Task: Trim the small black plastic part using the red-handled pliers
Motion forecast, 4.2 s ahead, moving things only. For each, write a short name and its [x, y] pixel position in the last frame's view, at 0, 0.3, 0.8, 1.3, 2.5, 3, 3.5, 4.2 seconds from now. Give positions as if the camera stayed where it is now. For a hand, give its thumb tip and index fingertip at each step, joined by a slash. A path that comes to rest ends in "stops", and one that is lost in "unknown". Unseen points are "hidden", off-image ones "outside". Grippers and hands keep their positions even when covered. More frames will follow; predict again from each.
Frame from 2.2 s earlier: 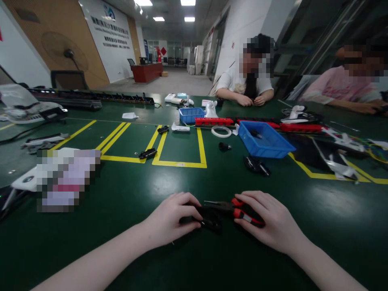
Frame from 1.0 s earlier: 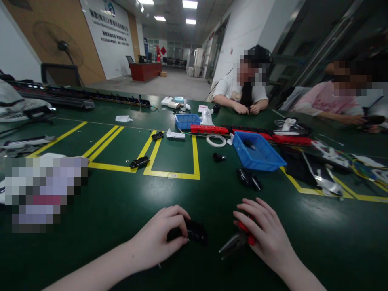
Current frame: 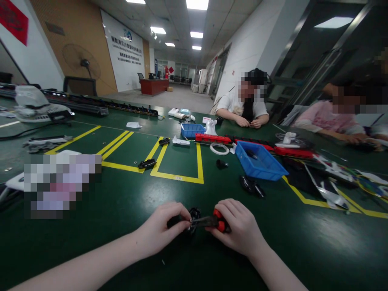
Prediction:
red-handled needle-nose pliers: [217, 221] [216, 222] [218, 220] [214, 222] hidden [225, 209] stops
left hand: [188, 221]/[191, 223] [190, 223]/[192, 226] [191, 238]/[194, 224] [186, 228]/[188, 220] [187, 225]/[189, 220] [184, 221]/[186, 216] [185, 226]/[188, 219] [184, 226]/[189, 220]

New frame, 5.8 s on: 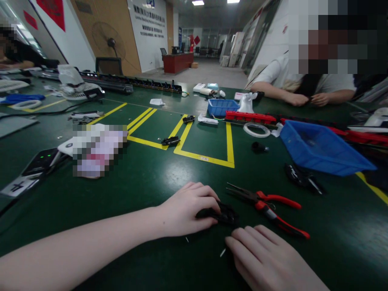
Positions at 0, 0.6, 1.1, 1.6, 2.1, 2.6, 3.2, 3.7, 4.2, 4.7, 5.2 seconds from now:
small black plastic part: [221, 213] [222, 214] [227, 222] [229, 218] [222, 224] [221, 217] [222, 214] [220, 217] [217, 216] [222, 215] [212, 193]
left hand: [215, 222]/[219, 215] [215, 223]/[220, 216] [222, 236]/[228, 227] [231, 253]/[235, 241] [227, 241]/[238, 217] [218, 227]/[223, 220] [217, 228]/[224, 223] [220, 231]/[222, 225] [219, 230]/[222, 224] [215, 221]/[223, 214] [208, 197]/[212, 195]

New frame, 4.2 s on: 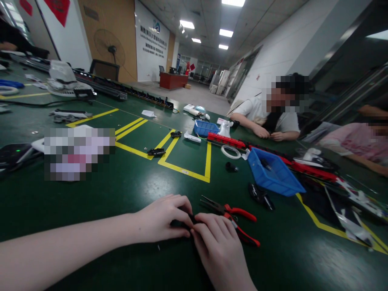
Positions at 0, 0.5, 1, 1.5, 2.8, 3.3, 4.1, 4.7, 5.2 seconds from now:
red-handled needle-nose pliers: [229, 213] [229, 213] [229, 211] [215, 219] [216, 224] [214, 225] [219, 222] [241, 209] [215, 227]
small black plastic part: [189, 222] [194, 222] [187, 202] [189, 203] [190, 206] [190, 208] [190, 208] [190, 210] [191, 219]
left hand: [189, 235]/[193, 230] [187, 227]/[194, 221] [183, 205]/[188, 203] [183, 208]/[188, 205] [184, 211]/[188, 207] [183, 215]/[190, 211] [183, 210]/[189, 209] [182, 205]/[188, 205] [190, 233]/[201, 215]
right hand: [199, 226]/[192, 227] [211, 220]/[211, 204] [222, 214]/[226, 204] [212, 224]/[215, 209] [210, 228]/[217, 222] [210, 230]/[218, 227] [214, 226]/[222, 223] [231, 208]/[235, 204] [219, 222]/[212, 204]

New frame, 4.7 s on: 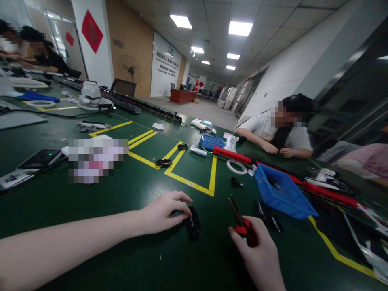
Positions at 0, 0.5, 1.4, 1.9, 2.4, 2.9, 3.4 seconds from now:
red-handled needle-nose pliers: [243, 226] [216, 240] [208, 233] [211, 230] [212, 232] [214, 230] [209, 229]
left hand: [185, 216]/[191, 217] [191, 246]/[203, 228] [189, 215]/[195, 213] [188, 200]/[191, 201] [187, 198]/[190, 199] [189, 200]/[192, 200] [186, 207]/[191, 205]
right hand: [233, 224]/[238, 221] [221, 239]/[214, 218] unknown

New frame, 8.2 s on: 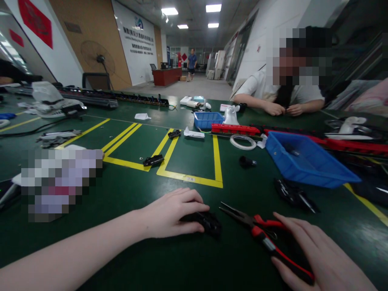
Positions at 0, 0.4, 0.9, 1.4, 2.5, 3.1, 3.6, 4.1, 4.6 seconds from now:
red-handled needle-nose pliers: hidden [264, 234] [259, 254] [254, 254] [258, 261] stops
left hand: [201, 229]/[212, 210] [199, 228]/[201, 220] [199, 229]/[205, 225] [200, 233]/[205, 227] [199, 235]/[208, 230] stops

